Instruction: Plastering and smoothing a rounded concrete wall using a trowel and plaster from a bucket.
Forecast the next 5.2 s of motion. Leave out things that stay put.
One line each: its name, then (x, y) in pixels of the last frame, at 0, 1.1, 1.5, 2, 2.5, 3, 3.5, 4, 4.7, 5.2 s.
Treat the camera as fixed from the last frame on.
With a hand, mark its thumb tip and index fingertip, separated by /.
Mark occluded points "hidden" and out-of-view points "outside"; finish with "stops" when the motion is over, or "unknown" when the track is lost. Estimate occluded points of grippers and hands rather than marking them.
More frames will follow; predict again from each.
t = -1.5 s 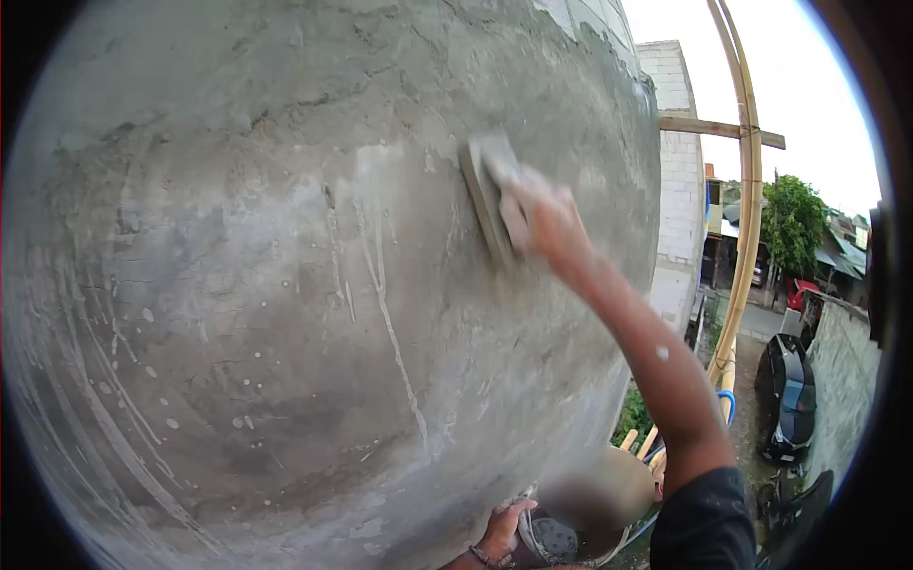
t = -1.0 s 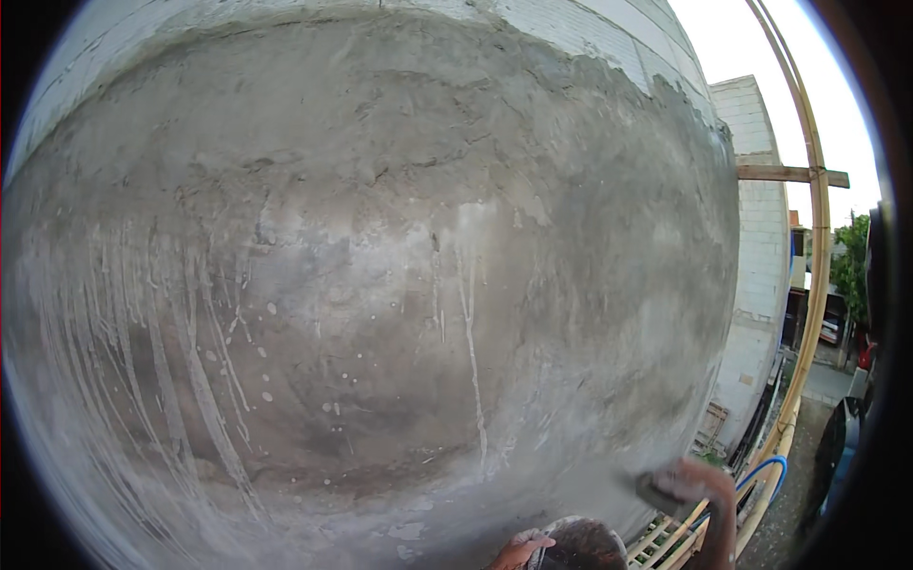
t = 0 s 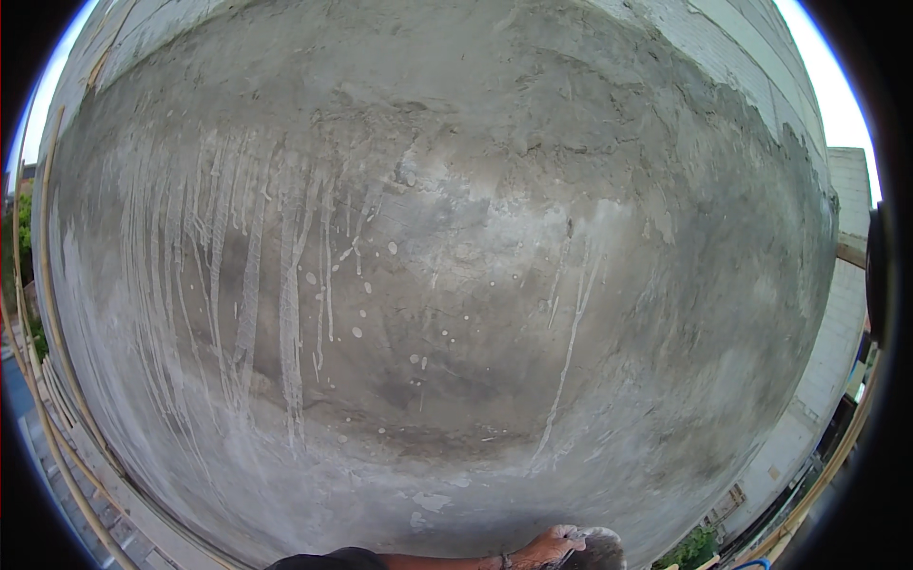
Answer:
rectangular plastering trowel: hidden (591, 52) (598, 60) (594, 51) (608, 56) (621, 48) (669, 84) (608, 75) (619, 562) outside
plaster-stained bucket: (592, 551) outside outside outside outside outside outside outside (599, 550) outside
left hand: (570, 537)/(567, 539) (521, 535)/(533, 537) (534, 540)/(546, 549) (534, 539)/(546, 547) (536, 545)/(546, 551) (530, 545)/(539, 545) (533, 554)/(544, 550) (542, 542)/(553, 540) (582, 513)/(574, 511) (578, 533)/(578, 530)
right hand: outside/(564, 568) (585, 32)/(597, 35) (595, 26)/(605, 32) (592, 37)/(594, 36) (598, 36)/(602, 31) (602, 38)/(594, 17) (655, 61)/(634, 39) (615, 56)/(598, 41) (627, 552)/(625, 551) outside

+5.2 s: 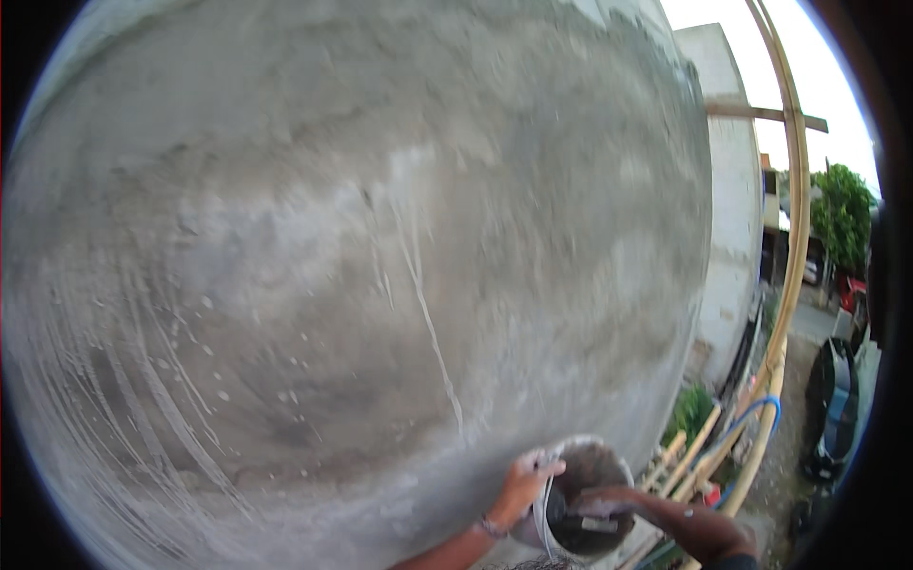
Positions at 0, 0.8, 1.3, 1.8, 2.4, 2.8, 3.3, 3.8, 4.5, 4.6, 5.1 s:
rectangular plastering trowel: (588, 522) outside outside (419, 3) (455, 7) (405, 6) (505, 116) (709, 449) (707, 528) (703, 544) outside
plaster-stained bucket: (578, 499) (582, 495) (595, 492) (599, 497) (592, 501) (593, 502) (581, 507) (566, 516) (571, 507) (573, 509) (550, 512)
left hand: (563, 463)/(562, 460) (527, 460)/(539, 460) (542, 466)/(544, 470) (547, 470)/(549, 471) (542, 475)/(551, 474) (533, 474)/(539, 481) (531, 482)/(522, 486) (522, 489)/(525, 482) (540, 480)/(547, 467) (544, 479)/(551, 468) (523, 478)/(535, 465)
right hand: (582, 520)/(571, 515) outside outside outside outside outside (517, 109)/(511, 87) (722, 440)/(713, 437) (704, 526)/(713, 518) (702, 542)/(710, 534) outside

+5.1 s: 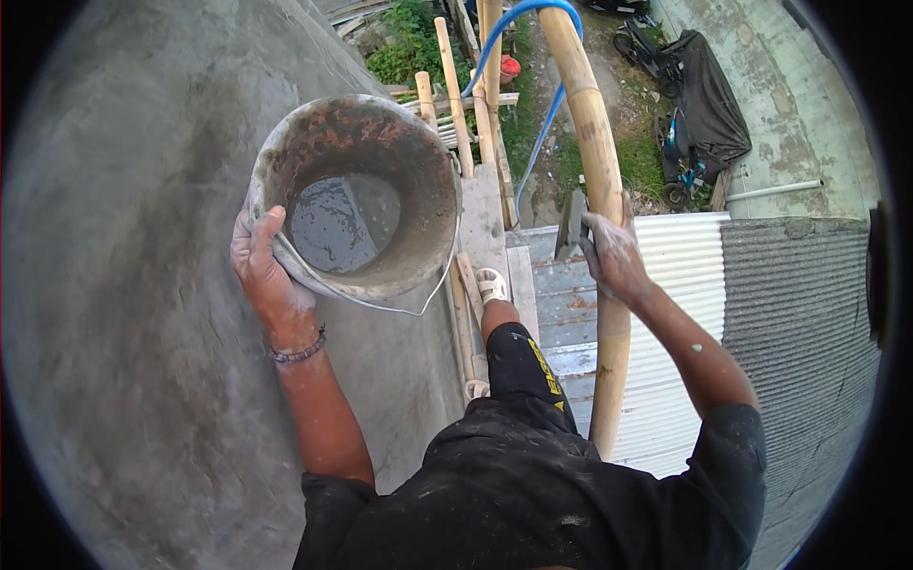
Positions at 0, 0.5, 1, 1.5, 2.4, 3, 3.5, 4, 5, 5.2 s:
rectangular plastering trowel: (571, 225) (546, 287) (537, 284) (494, 106) (511, 92) (500, 76) outside (356, 59) hidden hidden
plaster-stained bucket: (354, 199) (341, 234) (333, 222) (366, 181) (337, 55) (325, 11) (309, 3) (315, 9) (191, 29) (198, 30)
left hand: (272, 212)/(269, 185) (255, 258)/(251, 227) (256, 257)/(251, 239) (309, 198)/(305, 204) (286, 58)/(285, 59) (288, 19)/(285, 22) (276, 14)/(273, 12) (287, 10)/(284, 7) (124, 110)/(125, 111) (121, 120)/(124, 117)
right hand: (580, 238)/(582, 219) (556, 297)/(560, 284) (551, 297)/(551, 281) (499, 116)/(497, 103) (508, 95)/(506, 79) (514, 75)/(513, 69) outside (345, 50)/(349, 48) unknown

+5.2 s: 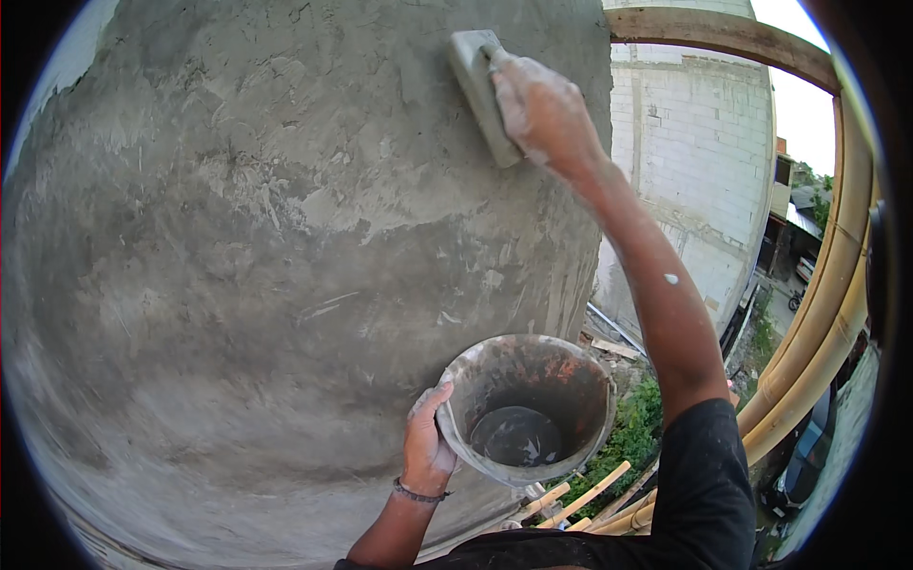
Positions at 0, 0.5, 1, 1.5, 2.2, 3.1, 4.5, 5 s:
rectangular plastering trowel: (486, 97) (525, 182) (515, 210) (459, 79) (489, 78) (546, 433) (586, 390) (543, 91)
plaster-stained bucket: (526, 409) (507, 425) (510, 425) (513, 424) (520, 426) (559, 424) (533, 452) (532, 434)
left hand: (447, 386)/(451, 381) (429, 402)/(435, 397) (431, 402)/(438, 396) (435, 403)/(441, 396) (442, 401)/(447, 396) (534, 400)/(524, 397) (465, 419)/(467, 419) (451, 405)/(461, 400)
right hand: (509, 78)/(502, 54) (532, 171)/(530, 133) (524, 210)/(512, 163) (476, 79)/(467, 35) (502, 75)/(502, 36) (544, 424)/(550, 423) (596, 368)/(578, 369) (552, 80)/(549, 59)

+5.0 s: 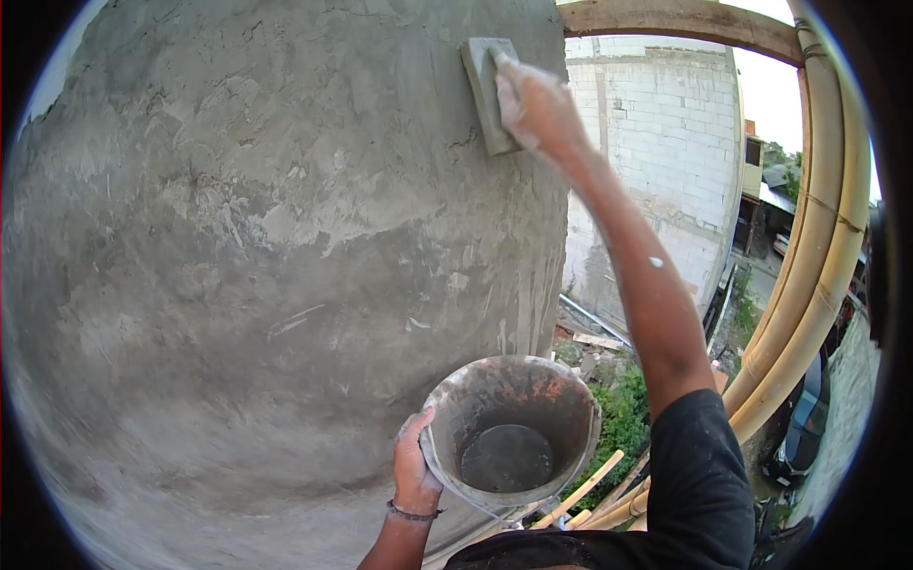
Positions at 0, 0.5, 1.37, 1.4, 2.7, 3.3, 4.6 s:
rectangular plastering trowel: (494, 95) (496, 68) (499, 147) (507, 168) (472, 19) (487, 22) (517, 146)
right hand: (501, 84)/(499, 62) (509, 57)/(503, 21) (507, 132)/(497, 95) (515, 161)/(506, 126) outside (501, 7)/outside (525, 140)/(514, 115)

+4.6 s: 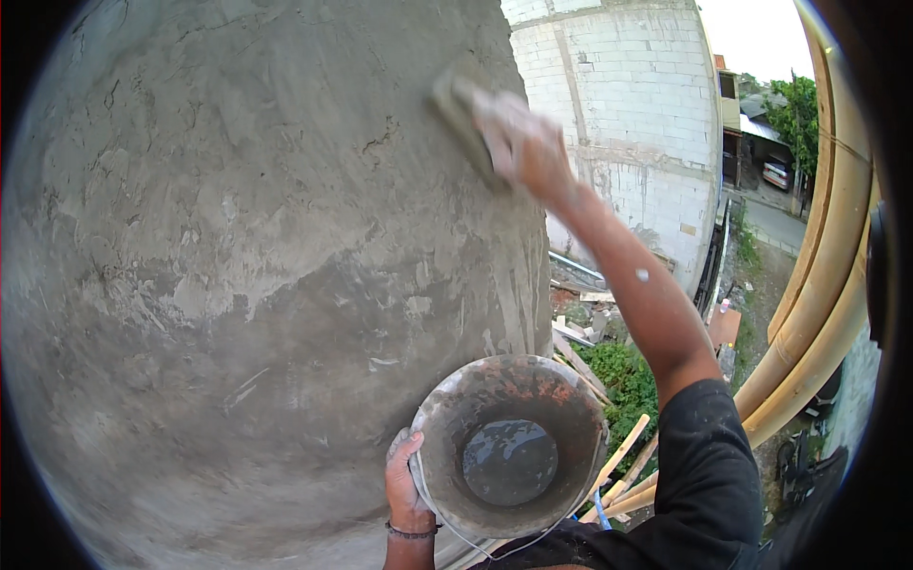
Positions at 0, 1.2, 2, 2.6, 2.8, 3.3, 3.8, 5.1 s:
rectangular plastering trowel: (472, 123) (496, 211) (482, 112) outside (421, 38) (441, 92) hidden (549, 189)
plaster-stained bucket: (509, 446) (512, 445) (515, 440) (507, 436) (517, 438) (511, 440) (512, 447) (611, 390)
left hand: (415, 436)/(423, 427) (420, 434)/(426, 432) (425, 430)/(432, 427) (417, 434)/(422, 427) (423, 432)/(431, 421) (421, 434)/(427, 425) (425, 439)/(429, 432) (592, 377)/(593, 362)
right hand: (482, 113)/(461, 85) (506, 207)/(487, 181) (496, 91)/(489, 63) outside (429, 16)/outside (453, 70)/(433, 30) outside (559, 189)/(549, 166)

